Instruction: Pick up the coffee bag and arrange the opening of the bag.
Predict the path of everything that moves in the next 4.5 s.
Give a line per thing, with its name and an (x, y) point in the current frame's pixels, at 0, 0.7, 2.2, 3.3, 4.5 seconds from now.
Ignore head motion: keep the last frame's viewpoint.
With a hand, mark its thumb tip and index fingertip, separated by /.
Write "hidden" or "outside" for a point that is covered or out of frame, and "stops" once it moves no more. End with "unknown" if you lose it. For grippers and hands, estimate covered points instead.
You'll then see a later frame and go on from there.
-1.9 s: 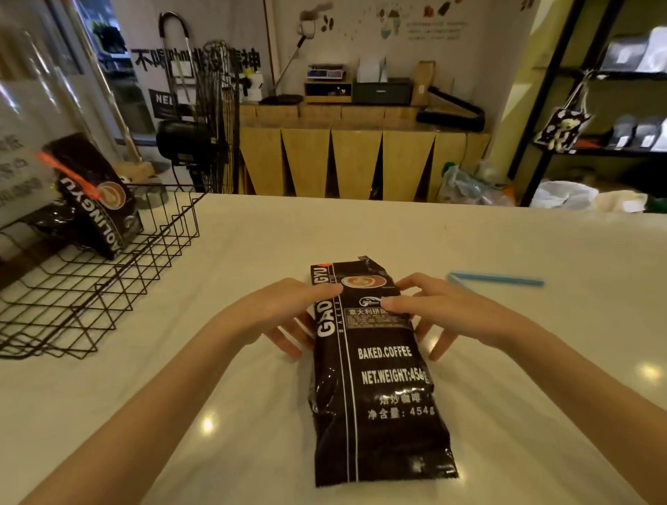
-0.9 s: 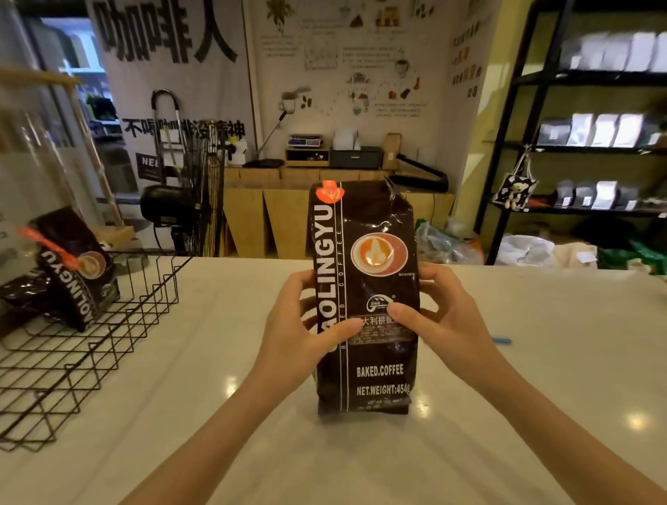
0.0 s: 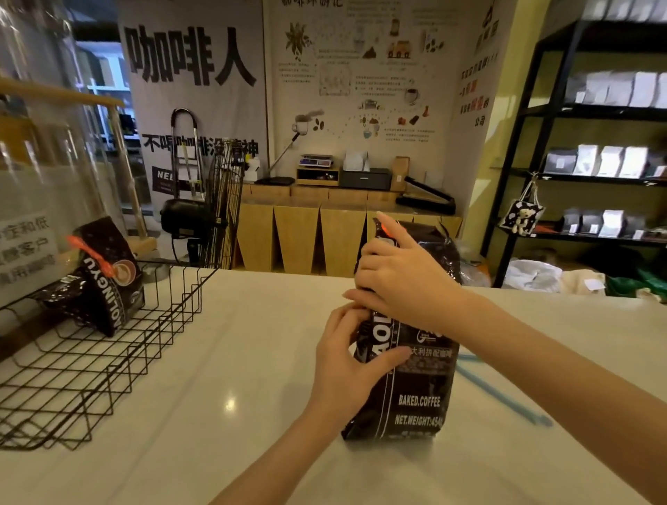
dark brown coffee bag: (409, 338) (464, 349) (496, 340) (459, 323) (413, 320)
left hand: (415, 348)/(390, 311) (443, 399)/(425, 336) (415, 422)/(411, 367) (394, 418)/(399, 389) (377, 326)/(395, 329)
right hand: (345, 288)/(366, 291) (444, 245)/(449, 274) (383, 395)/(392, 393) (374, 386)/(360, 368) (429, 330)/(425, 317)

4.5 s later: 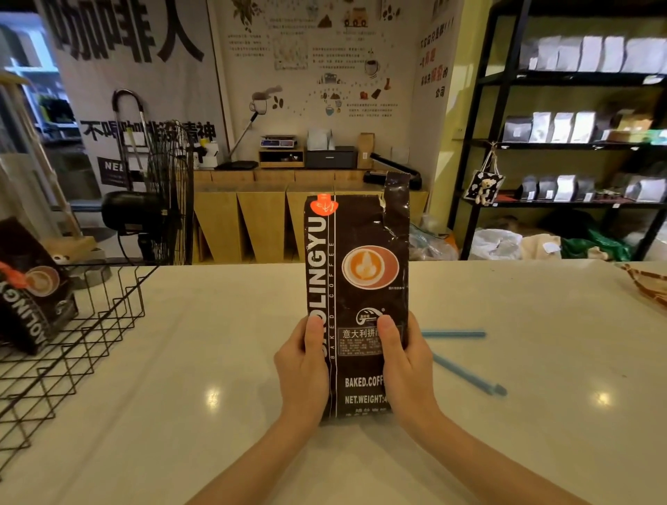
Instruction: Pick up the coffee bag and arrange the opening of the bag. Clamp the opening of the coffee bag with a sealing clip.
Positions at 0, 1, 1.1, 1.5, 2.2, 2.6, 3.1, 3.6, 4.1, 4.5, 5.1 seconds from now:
dark brown coffee bag: (357, 307) (358, 307) (357, 309) (356, 317) (358, 326) (360, 335) (359, 335) (361, 339) (367, 344) stops
light blue sealing clip: (456, 354) (456, 354) (456, 354) (456, 354) (456, 354) (456, 354) (456, 354) (456, 354) (456, 354) (456, 354) (477, 308)
left hand: (320, 318)/(343, 317) (341, 257)/(345, 248) (338, 256)/(343, 246) (345, 230)/(347, 241) (358, 241)/(351, 196) (357, 244)/(356, 226) (356, 244)/(359, 224) (372, 243)/(379, 233) (425, 237)/(435, 225) (418, 235)/(421, 234) (415, 235)/(415, 234)
right hand: (376, 316)/(376, 301) (383, 265)/(372, 259) (382, 264)/(374, 252) (381, 247)/(369, 247) (409, 232)/(398, 195) (407, 245)/(390, 225) (405, 244)/(387, 240) (403, 248)/(385, 241) (416, 256)/(425, 244) (432, 346)/(428, 299) (455, 323)/(451, 316)

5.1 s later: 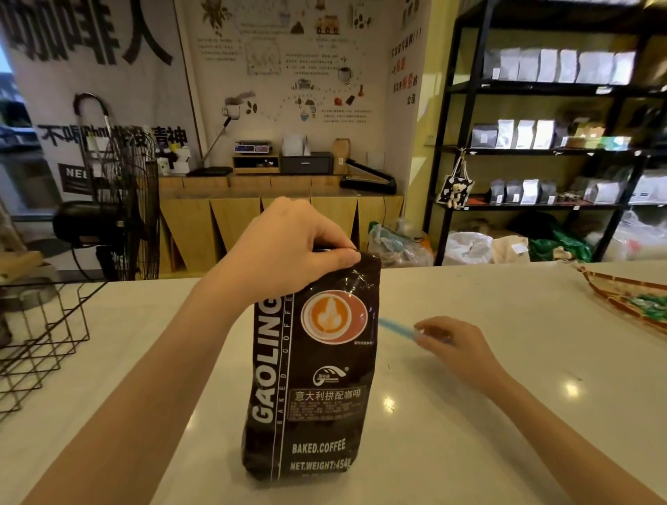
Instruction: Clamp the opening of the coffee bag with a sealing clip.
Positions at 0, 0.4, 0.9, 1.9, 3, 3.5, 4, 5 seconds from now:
light blue sealing clip: (412, 333) (351, 198) (352, 236) (319, 224) (275, 241) (261, 249) (251, 258) (277, 253)
left hand: (361, 251)/(363, 248) (360, 252)/(363, 244) (361, 252)/(358, 240) (354, 256)/(340, 195) (292, 280)/(267, 241) (293, 276)/(268, 217) (281, 264)/(256, 244) (280, 249)/(292, 251)
right hand: (417, 334)/(413, 326) (374, 228)/(370, 216) (357, 247)/(348, 241) (344, 266)/(340, 229) (316, 266)/(292, 243) (308, 275)/(276, 247) (300, 282)/(272, 256) (338, 280)/(317, 260)

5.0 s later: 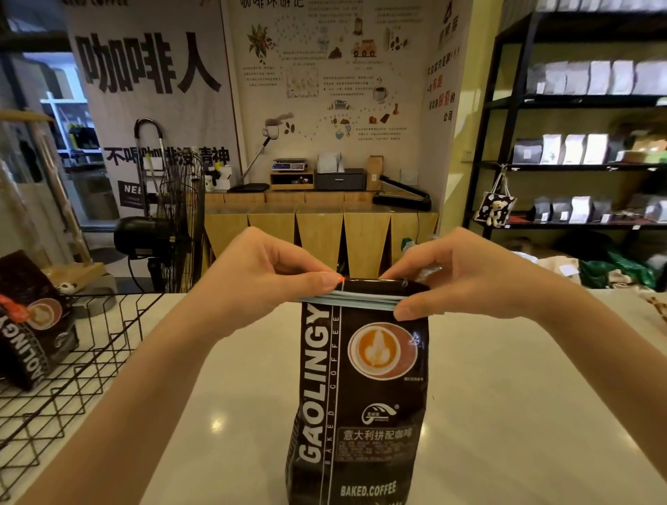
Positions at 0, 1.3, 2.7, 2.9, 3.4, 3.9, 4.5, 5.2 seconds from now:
light blue sealing clip: (365, 302) (406, 302) (379, 295) (378, 297) (368, 295) (367, 294) (367, 296) (375, 301)
left hand: (339, 280)/(348, 281) (440, 290)/(433, 294) (439, 295)/(443, 289) (438, 296)/(434, 295) (435, 290)/(420, 297) (425, 291)/(424, 297) (435, 294)/(425, 289) (432, 310)/(418, 304)
right hand: (395, 313)/(371, 290) (442, 327)/(435, 278) (438, 302)/(423, 304) (440, 298)/(418, 305) (431, 294)/(409, 305) (433, 294)/(412, 308) (426, 311)/(411, 299) (434, 318)/(419, 301)

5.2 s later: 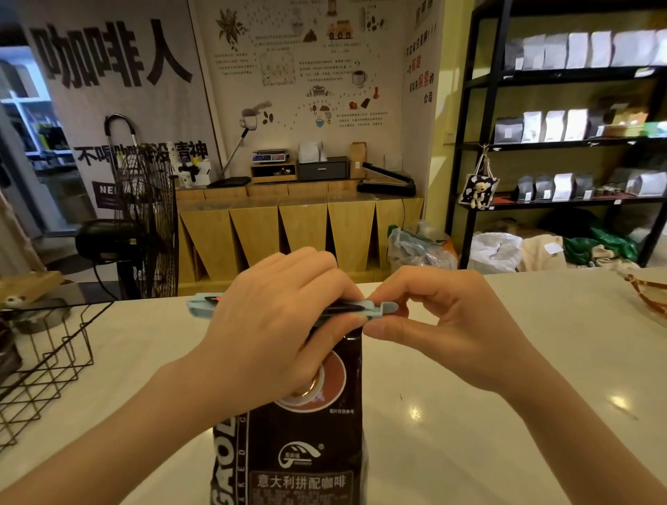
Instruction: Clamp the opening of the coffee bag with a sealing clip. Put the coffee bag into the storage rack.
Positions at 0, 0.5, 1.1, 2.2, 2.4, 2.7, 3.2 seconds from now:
dark brown coffee bag: (290, 432) (291, 426) (293, 433) outside outside outside outside
light blue sealing clip: (302, 308) (310, 311) (304, 297) outside outside outside outside
left hand: (368, 316)/(357, 307) (371, 319)/(380, 285) (273, 445)/(285, 372) outside outside outside outside
right hand: (367, 325)/(354, 305) (373, 327)/(361, 311) (354, 425)/(339, 347) outside outside outside outside

